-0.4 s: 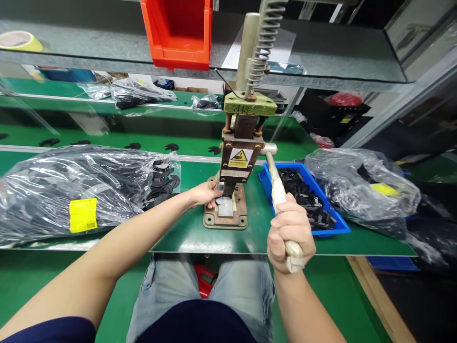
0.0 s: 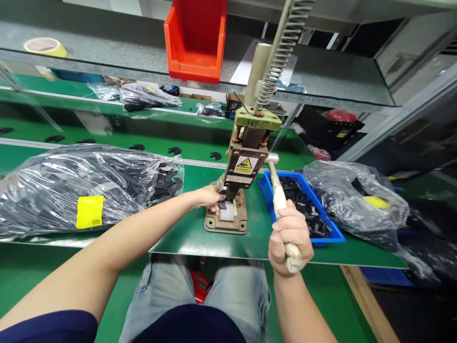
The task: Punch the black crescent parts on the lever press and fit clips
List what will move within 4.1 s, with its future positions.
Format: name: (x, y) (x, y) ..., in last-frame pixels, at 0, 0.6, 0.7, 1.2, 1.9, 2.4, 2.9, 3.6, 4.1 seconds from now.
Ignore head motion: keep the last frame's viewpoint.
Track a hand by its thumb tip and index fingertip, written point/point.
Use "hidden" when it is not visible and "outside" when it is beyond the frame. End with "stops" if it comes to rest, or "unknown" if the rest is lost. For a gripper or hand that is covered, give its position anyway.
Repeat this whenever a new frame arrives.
press lever with taped handle: (280, 202) (278, 201) (279, 201) (277, 202) (277, 200) (278, 198) (338, 157) stops
black crescent part: (223, 199) (225, 199) (225, 199) (225, 199) (225, 199) (225, 199) (218, 211) (217, 227) (221, 234)
black crescent part: hidden (182, 197) (184, 198) (211, 192) (217, 196) (217, 196) (207, 209) (207, 223) (217, 231)
left hand: (229, 199)/(226, 196) (178, 202)/(181, 194) (180, 202)/(181, 196) (217, 190)/(213, 194) (223, 197)/(213, 196) (224, 197)/(217, 199) (215, 207)/(204, 211) (219, 220)/(208, 223) (224, 221)/(211, 228)
right hand: (273, 234)/(276, 238) (272, 232)/(276, 237) (272, 232)/(276, 237) (271, 232)/(275, 237) (273, 233)/(276, 238) (279, 228)/(283, 229) (238, 213)/(243, 201) (222, 232)/(221, 226) (226, 236)/(224, 231)

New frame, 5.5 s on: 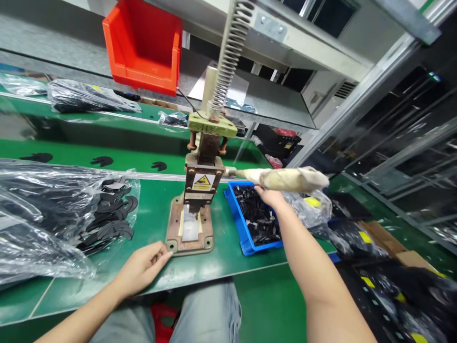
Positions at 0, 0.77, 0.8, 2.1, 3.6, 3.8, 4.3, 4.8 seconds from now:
press lever with taped handle: (278, 179) (278, 179) (278, 179) (278, 179) (268, 178) (258, 201) (234, 217) (234, 216)
small black clip: hidden hidden hidden (232, 243) (184, 219) stops
left hand: (169, 256)/(164, 263) (169, 251)/(161, 260) (169, 251)/(162, 260) (161, 253)/(158, 260) (179, 219)/(186, 217) (181, 219)/(188, 218) (177, 218)/(184, 214) (137, 205)/(133, 192)
right hand: (254, 184)/(257, 179) (250, 200)/(252, 194) (249, 199)/(252, 193) (238, 241)/(237, 237) (259, 171)/(265, 155) (251, 195)/(254, 208) (229, 256)/(229, 261) (230, 251)/(231, 259)

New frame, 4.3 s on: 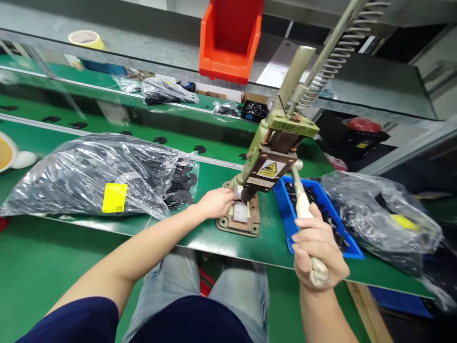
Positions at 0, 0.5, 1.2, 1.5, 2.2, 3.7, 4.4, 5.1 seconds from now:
black crescent part: hidden hidden (212, 186) (227, 194) (235, 200) (240, 201) stops
black crescent part: hidden hidden hidden hidden hidden (195, 179) (226, 193) (232, 197)
left hand: (232, 201)/(237, 200) (198, 184)/(195, 173) (212, 191)/(209, 189) (227, 199)/(218, 196) (243, 201)/(233, 197) (194, 186)/(193, 179) (233, 195)/(223, 193) (237, 199)/(229, 196)

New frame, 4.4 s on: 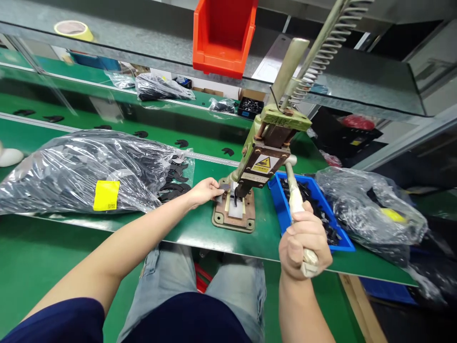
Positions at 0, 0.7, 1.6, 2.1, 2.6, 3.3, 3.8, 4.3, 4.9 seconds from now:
press lever with taped handle: (296, 205) (297, 205) (378, 167) stops
small black clip: hidden hidden hidden (241, 230) (249, 234) (250, 235) hidden hidden hidden
black crescent part: (236, 197) (236, 197) (233, 209) (236, 229) (246, 236) (247, 237) (239, 230) (239, 231) (256, 219)
black crescent part: (222, 190) (228, 193) (222, 207) (225, 224) (234, 228) (234, 230) (231, 229) (233, 234) (253, 216)
left hand: (229, 191)/(219, 189) (233, 195)/(225, 193) (231, 204)/(220, 206) (239, 226)/(224, 226) (246, 229)/(236, 228) (248, 231)/(237, 229) (239, 220)/(230, 216) (240, 226)/(230, 223) (227, 219)/(220, 223)
right hand: (294, 237)/(290, 243) (294, 236)/(290, 243) (256, 214)/(261, 202) (232, 229)/(232, 227) unknown

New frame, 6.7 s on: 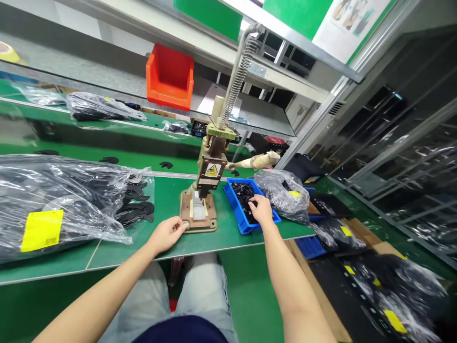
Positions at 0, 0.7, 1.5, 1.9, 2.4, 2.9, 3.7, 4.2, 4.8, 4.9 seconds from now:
press lever with taped handle: (256, 162) (256, 162) (256, 162) (256, 162) (256, 162) (245, 178) (236, 192) stops
small black clip: (253, 201) (259, 199) (206, 219) (205, 220) (196, 199) (199, 196) (199, 195) (199, 195) hidden hidden
black crescent part: hidden hidden hidden hidden hidden hidden hidden (173, 199) (194, 199) (194, 199)
left hand: (187, 225)/(181, 231) (186, 225)/(180, 231) (199, 237)/(201, 229) (201, 240)/(202, 232) (190, 210)/(192, 209) (193, 203)/(198, 204) (130, 190)/(137, 184) (167, 200)/(170, 198) (199, 198)/(191, 199) (201, 198)/(194, 199)
right hand: (247, 202)/(251, 197) (254, 196)/(256, 196) (211, 235)/(208, 230) (212, 233)/(208, 229) (227, 207)/(227, 199) (251, 184)/(253, 195) (233, 213)/(235, 214) (234, 213)/(236, 217) stops

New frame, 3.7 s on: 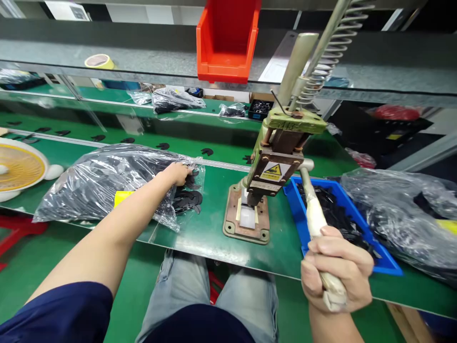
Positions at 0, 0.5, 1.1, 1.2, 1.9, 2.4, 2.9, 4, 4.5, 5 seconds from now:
press lever with taped handle: (316, 221) (316, 223) (317, 222) (317, 221) (317, 218) (316, 219) (316, 219) (315, 217) (423, 176) (423, 176)
small black clip: (248, 206) (248, 206) hidden hidden hidden hidden hidden hidden hidden (251, 244)
black crescent part: hidden (219, 199) (243, 205) (243, 205) (247, 205) (247, 205) (247, 205) (247, 205) (243, 212) (249, 243)
black crescent part: hidden hidden hidden hidden hidden hidden (220, 190) (238, 203) (232, 211) (237, 236)
left hand: (184, 181)/(191, 175) (214, 198)/(217, 196) (249, 204)/(239, 202) (251, 204)/(243, 202) (243, 205)/(244, 204) (186, 183)/(194, 176) (224, 194)/(217, 195) (247, 204)/(238, 204) (241, 208)/(229, 210) (250, 237)/(236, 237)
right hand: (303, 256)/(308, 260) (308, 258)/(310, 267) (309, 263)/(311, 271) (310, 263)/(312, 271) (310, 260)/(313, 268) (309, 257)/(312, 266) (310, 259)/(312, 267) (312, 259)/(316, 266) (297, 214)/(311, 201) (241, 239)/(244, 238)

